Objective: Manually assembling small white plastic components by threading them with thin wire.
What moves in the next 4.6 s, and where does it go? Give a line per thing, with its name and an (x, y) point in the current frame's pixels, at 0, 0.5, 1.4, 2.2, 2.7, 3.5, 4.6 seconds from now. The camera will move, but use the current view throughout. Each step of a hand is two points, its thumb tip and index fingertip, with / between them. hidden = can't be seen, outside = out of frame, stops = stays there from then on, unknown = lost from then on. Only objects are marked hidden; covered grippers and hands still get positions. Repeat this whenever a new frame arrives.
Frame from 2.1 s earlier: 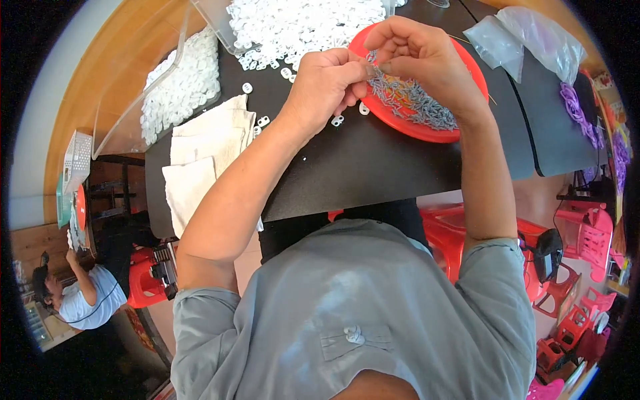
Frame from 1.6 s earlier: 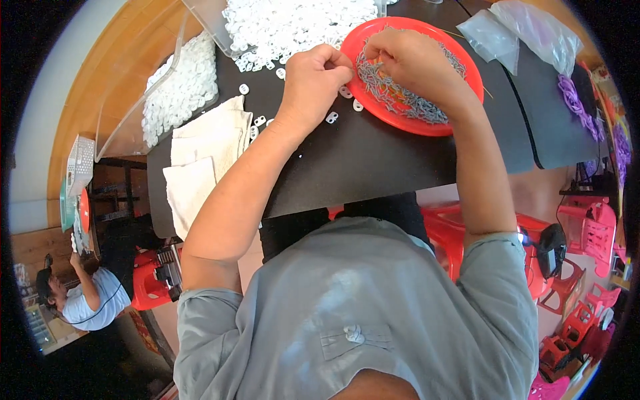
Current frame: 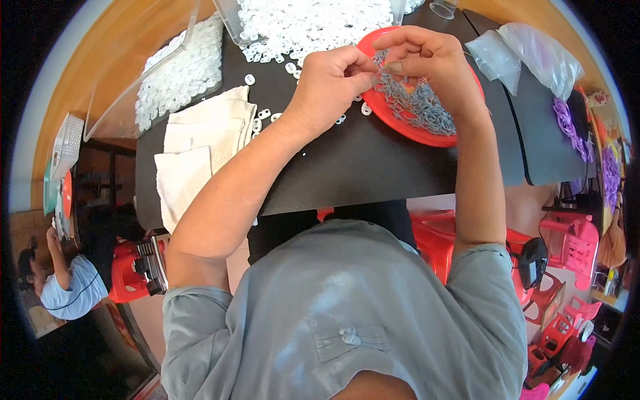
small grey wire pin: (381, 68) (368, 64) hidden hidden hidden hidden hidden
white oval two-hole plastic piece: (340, 119) (340, 119) hidden (323, 50) (308, 48) hidden hidden
left hand: (374, 77)/(373, 74) (361, 62)/(363, 70) (337, 118)/(330, 114) (325, 53)/(325, 58) (305, 51)/(314, 54) (299, 55)/(303, 62) (297, 55)/(302, 63)
right hand: (397, 67)/(380, 52) (372, 58)/(366, 54) (383, 45)/(380, 43) (321, 34)/(321, 31) (313, 40)/(314, 37) (317, 47)/(320, 49) (314, 56)/(314, 50)

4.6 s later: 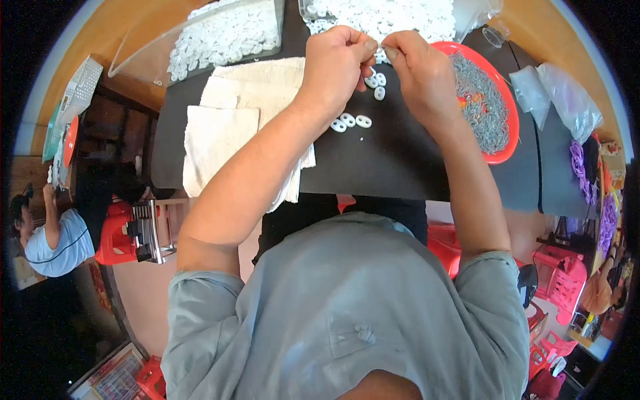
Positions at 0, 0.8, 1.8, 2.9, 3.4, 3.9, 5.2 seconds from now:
white oval two-hole plastic piece: (363, 121) (363, 124) (402, 40) (397, 40) (390, 45) (402, 51) (401, 58)
left hand: (374, 42)/(376, 51) (348, 24)/(352, 34) (375, 38)/(376, 48) (375, 47)/(374, 56) (379, 46)/(380, 54) (400, 68)/(400, 44) (404, 79)/(402, 54)
right hand: (390, 48)/(390, 43) (368, 120)/(369, 109) (410, 41)/(404, 40) (401, 45)/(396, 42) (401, 44)/(392, 46) (410, 48)/(405, 65) (410, 57)/(403, 72)

